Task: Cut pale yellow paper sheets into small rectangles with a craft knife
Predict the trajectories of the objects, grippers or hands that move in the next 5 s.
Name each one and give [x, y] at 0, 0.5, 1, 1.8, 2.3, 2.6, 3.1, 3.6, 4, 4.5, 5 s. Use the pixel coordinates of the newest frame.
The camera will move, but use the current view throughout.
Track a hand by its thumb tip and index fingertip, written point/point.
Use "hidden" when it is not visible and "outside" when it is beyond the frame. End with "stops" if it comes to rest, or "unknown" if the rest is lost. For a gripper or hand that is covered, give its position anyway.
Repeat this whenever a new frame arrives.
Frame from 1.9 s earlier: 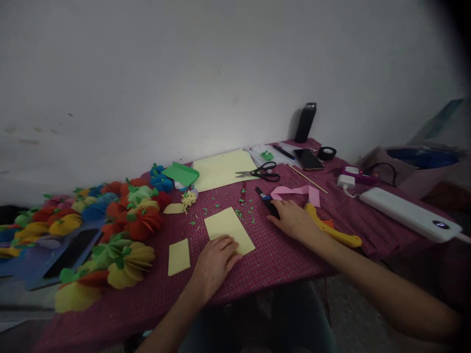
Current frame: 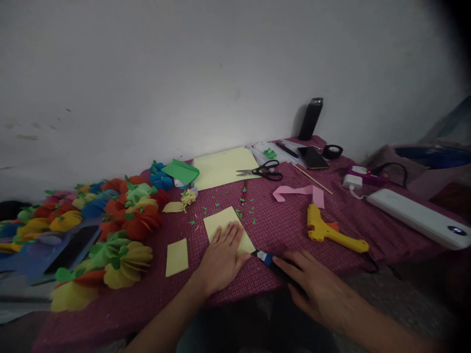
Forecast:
blue and black craft knife: [283, 272] [278, 266] [281, 256] [268, 248] [265, 242] [262, 238] [265, 237] [259, 228] [254, 225] [256, 222] [262, 215]
left hand: [249, 255]/[246, 228] [250, 255]/[246, 228] [251, 258]/[246, 229] [242, 238]/[239, 216] unknown
right hand: [299, 284]/[272, 260] [294, 276]/[268, 255] [295, 268]/[272, 248] [278, 255]/[259, 239] [274, 249]/[256, 233] [271, 244]/[255, 229] [273, 243]/[257, 227] [267, 235]/[253, 222] [260, 232]/[247, 219] [262, 228]/[250, 215] [270, 223]/[259, 209]

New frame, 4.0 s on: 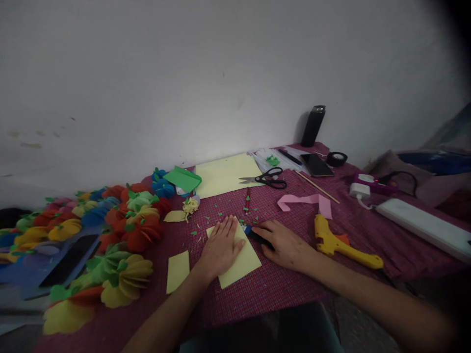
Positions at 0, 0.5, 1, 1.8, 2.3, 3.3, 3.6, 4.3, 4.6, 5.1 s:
blue and black craft knife: [260, 238] [261, 234] [267, 227] [278, 211] stops
pale yellow paper sheet: [234, 253] [234, 252] [234, 253] [232, 252] [234, 256] [235, 252] [236, 251] [214, 218] [218, 215] [224, 225]
pale yellow paper sheet: hidden hidden hidden hidden [210, 218] [219, 197] stops
right hand: [266, 244]/[251, 230] [268, 241]/[255, 227] [275, 235]/[264, 220] [230, 229]/[227, 216] [231, 205]/[230, 207] [235, 208]/[231, 203] [231, 226]/[223, 214] [225, 211]/[229, 216] [226, 212]/[231, 214] [233, 208]/[227, 208]

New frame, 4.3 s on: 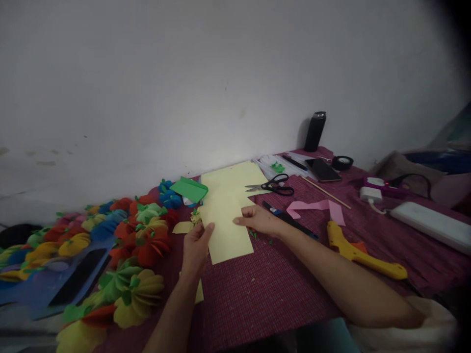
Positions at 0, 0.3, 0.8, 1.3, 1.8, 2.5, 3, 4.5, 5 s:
pale yellow paper sheet: [225, 228] [228, 225] [235, 236] [233, 238] [232, 235] [233, 235] [234, 237] [233, 237] [234, 247]
left hand: [214, 225]/[215, 218] [219, 228]/[221, 222] [220, 232]/[222, 225] [221, 229]/[217, 218] [221, 227]/[219, 220] [217, 225]/[220, 224] [226, 231]/[222, 229] [228, 232]/[222, 230] [228, 232]/[230, 237]
right hand: [236, 221]/[239, 226] [237, 222]/[242, 224] [244, 218]/[237, 218] [246, 221]/[237, 223] [237, 222]/[240, 227] [237, 220]/[243, 228] [237, 224]/[244, 231] [237, 218]/[245, 226] [236, 228]/[246, 232]

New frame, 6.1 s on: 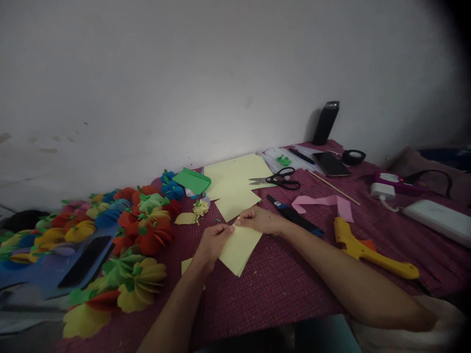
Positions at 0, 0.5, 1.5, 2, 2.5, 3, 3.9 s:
pale yellow paper sheet: [239, 247] [242, 226] [242, 227] [242, 235] [246, 224] [245, 223] [239, 236]
left hand: [236, 228]/[236, 235] [236, 229]/[236, 234] [232, 225]/[234, 224] [234, 224]/[236, 228] [229, 222]/[234, 228] [239, 229]/[240, 232] [232, 224]/[233, 229]
right hand: [237, 223]/[243, 231] [242, 206]/[246, 213] [241, 213]/[238, 215] [239, 221]/[237, 223] [244, 212]/[241, 213] [244, 210]/[243, 213] [241, 222]/[241, 224]

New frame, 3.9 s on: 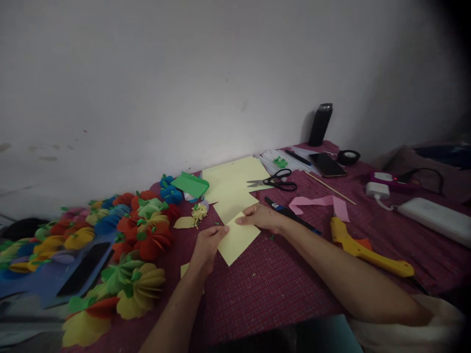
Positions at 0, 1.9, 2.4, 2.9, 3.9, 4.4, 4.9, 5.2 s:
pale yellow paper sheet: [237, 238] [246, 208] [228, 218] [231, 217] [221, 209] stops
left hand: [229, 227]/[231, 232] [223, 225]/[223, 218] [223, 225]/[224, 220] [226, 226]/[226, 223] [224, 223]/[225, 221] [229, 226]/[229, 227] stops
right hand: [239, 225]/[239, 227] [252, 198]/[251, 200] [244, 200]/[240, 209] [242, 210]/[248, 217] [229, 223]/[232, 228] [234, 216]/[238, 222] [238, 210]/[240, 215] [234, 215]/[238, 221]

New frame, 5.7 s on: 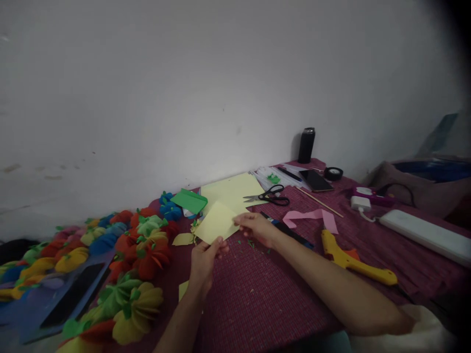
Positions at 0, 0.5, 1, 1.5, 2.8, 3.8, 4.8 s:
pale yellow paper sheet: [218, 224] [221, 231] [233, 210] [216, 237] [236, 278] [236, 275] [230, 270]
left hand: [222, 238]/[224, 241] [226, 239]/[224, 237] [226, 240]/[227, 244] [218, 238]/[219, 233] [230, 252]/[232, 254] [234, 260]/[236, 262] [227, 253]/[223, 261]
right hand: [237, 219]/[239, 223] [242, 214]/[243, 219] [244, 210]/[248, 217] [237, 231]/[226, 228] [239, 261]/[241, 263] [240, 263]/[241, 264] [239, 256]/[242, 256]

